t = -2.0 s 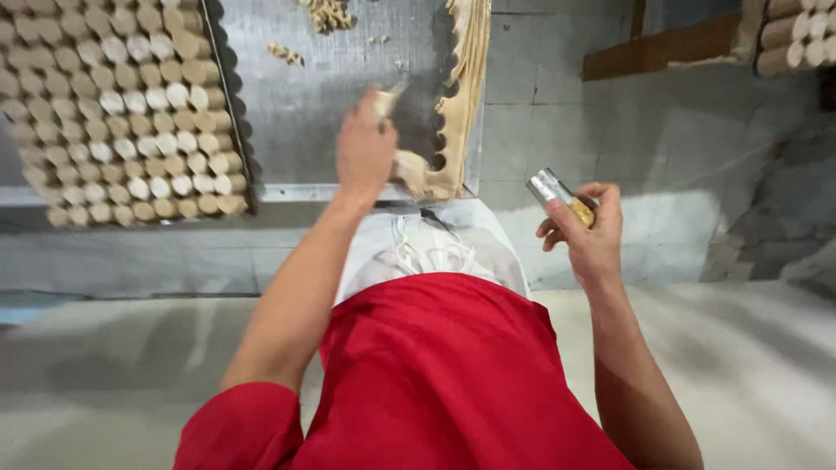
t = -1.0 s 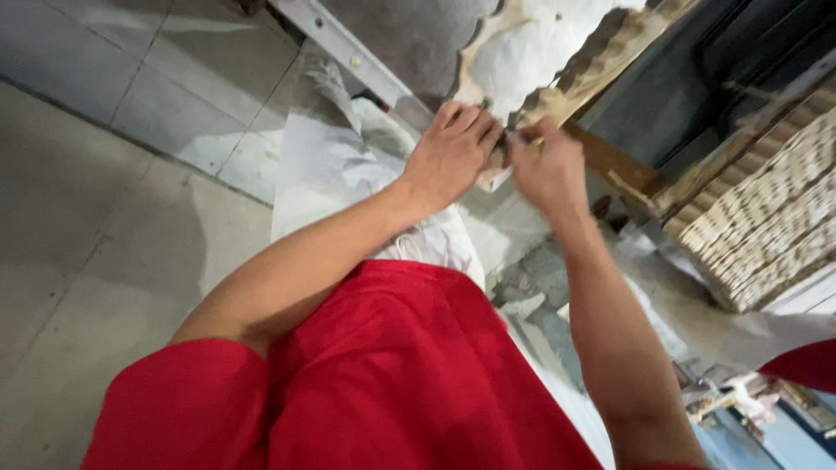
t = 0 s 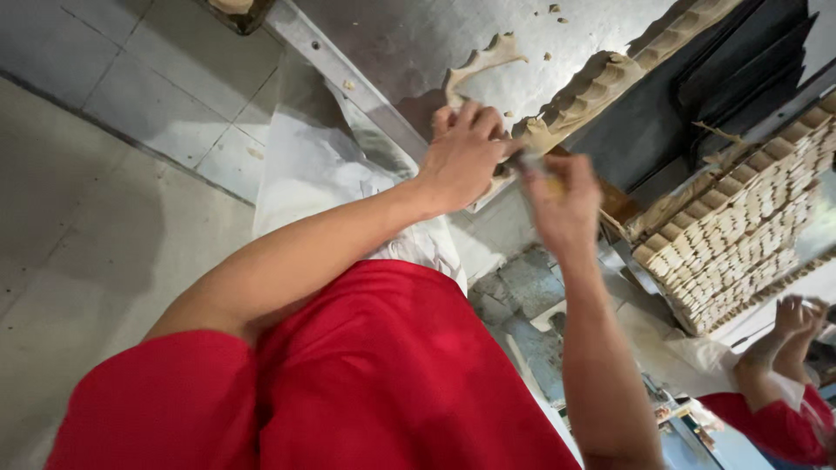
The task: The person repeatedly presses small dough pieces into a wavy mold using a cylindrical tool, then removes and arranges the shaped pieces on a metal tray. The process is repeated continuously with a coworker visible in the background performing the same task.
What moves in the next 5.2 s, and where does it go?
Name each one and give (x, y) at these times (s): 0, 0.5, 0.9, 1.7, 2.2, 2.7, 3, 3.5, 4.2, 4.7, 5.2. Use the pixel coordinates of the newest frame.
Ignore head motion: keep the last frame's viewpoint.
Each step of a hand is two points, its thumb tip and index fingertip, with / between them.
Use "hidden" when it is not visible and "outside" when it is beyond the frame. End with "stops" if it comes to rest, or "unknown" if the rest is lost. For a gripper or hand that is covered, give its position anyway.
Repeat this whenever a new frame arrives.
metal cylindrical dough cutter with wooden handle: (536, 171) (524, 143) (515, 123) (655, 15) (550, 118) (435, 116) (483, 54) (470, 13) (487, 118) (464, 287) (492, 299)
small pointed dough scrap: hidden hidden hidden hidden hidden hidden hidden hidden (603, 208) (627, 170) (556, 63)
stack of cut dough rounds: hidden hidden hidden (553, 55) (549, 7) (500, 41) outside outside (578, 72) stops
left hand: (490, 167)/(514, 149) (476, 163)/(500, 137) (522, 86)/(546, 95) outside outside (420, 35)/(441, 11) outside outside outside (603, 199)/(620, 162) (597, 171)/(616, 155)
right hand: (534, 172)/(550, 163) (539, 129)/(544, 135) (513, 157)/(544, 126) (673, 39)/outside (543, 93)/(549, 87) (431, 63)/(444, 52) outside outside (478, 120)/(496, 106) (490, 269)/(490, 259) (524, 280)/(522, 267)

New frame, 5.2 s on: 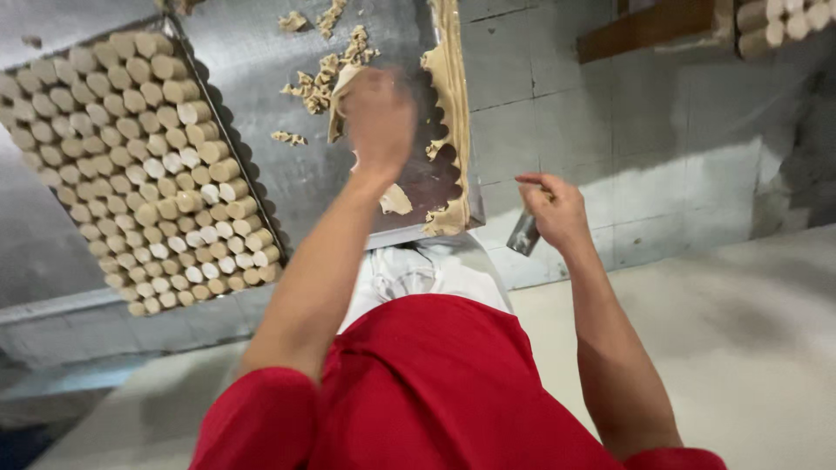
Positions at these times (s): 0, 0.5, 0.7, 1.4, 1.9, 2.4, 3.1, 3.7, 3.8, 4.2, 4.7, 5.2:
metal cylindrical dough cutter with wooden handle: (528, 228) (513, 161) (508, 134) (507, 150) (445, 15) (433, 38) (411, 41) (413, 18) (412, 18) (406, 43) (277, 101) (195, 99)
small pointed dough scrap: (342, 97) (394, 54) stops
long scalloped dough strip: (452, 111) (456, 84) (451, 69) (434, 53) (399, 36) (363, 68) stops
second stack of cut dough rounds: hidden hidden hidden hidden hidden hidden hidden hidden hidden hidden (336, 117) (292, 106)
left hand: (403, 92)/(395, 70) (436, 91)/(425, 70) (416, 86)/(402, 59) (430, 85)/(434, 38) (444, 88)/(426, 66) (432, 82)/(411, 62) (414, 86)/(414, 68) (413, 74)/(417, 65) (415, 75)/(416, 69) (408, 71)/(391, 45) (309, 82)/(325, 61) (257, 74)/(273, 51)
right hand: (525, 185)/(520, 178) (509, 126)/(503, 106) (484, 94)/(484, 68) (480, 113)/(485, 106) (440, 25)/outside (423, 35)/(436, 18) (399, 38)/(409, 19) (408, 20)/(417, 1) (406, 20)/(418, 3) (402, 47)/(404, 34) (299, 120)/(260, 96) (193, 68)/(151, 49)

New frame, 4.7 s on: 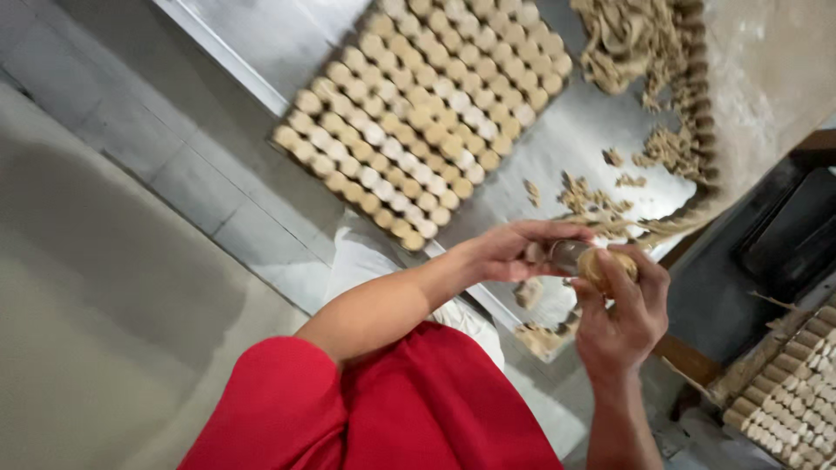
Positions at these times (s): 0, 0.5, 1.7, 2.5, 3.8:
metal cylindrical dough cutter with wooden handle: (588, 261) (604, 232) (527, 305) hidden hidden
second stack of cut dough rounds: (538, 252) (545, 222) (451, 115) (438, 103) (451, 99)
left hand: (565, 227)/(584, 235) (569, 191)/(592, 204) (445, 130)/(461, 121) (428, 106)/(447, 95) (424, 99)/(455, 91)
right hand: (569, 274)/(593, 252) (635, 234)/(658, 215) (561, 316)/(559, 299) (444, 146)/(457, 131) (477, 129)/(491, 116)

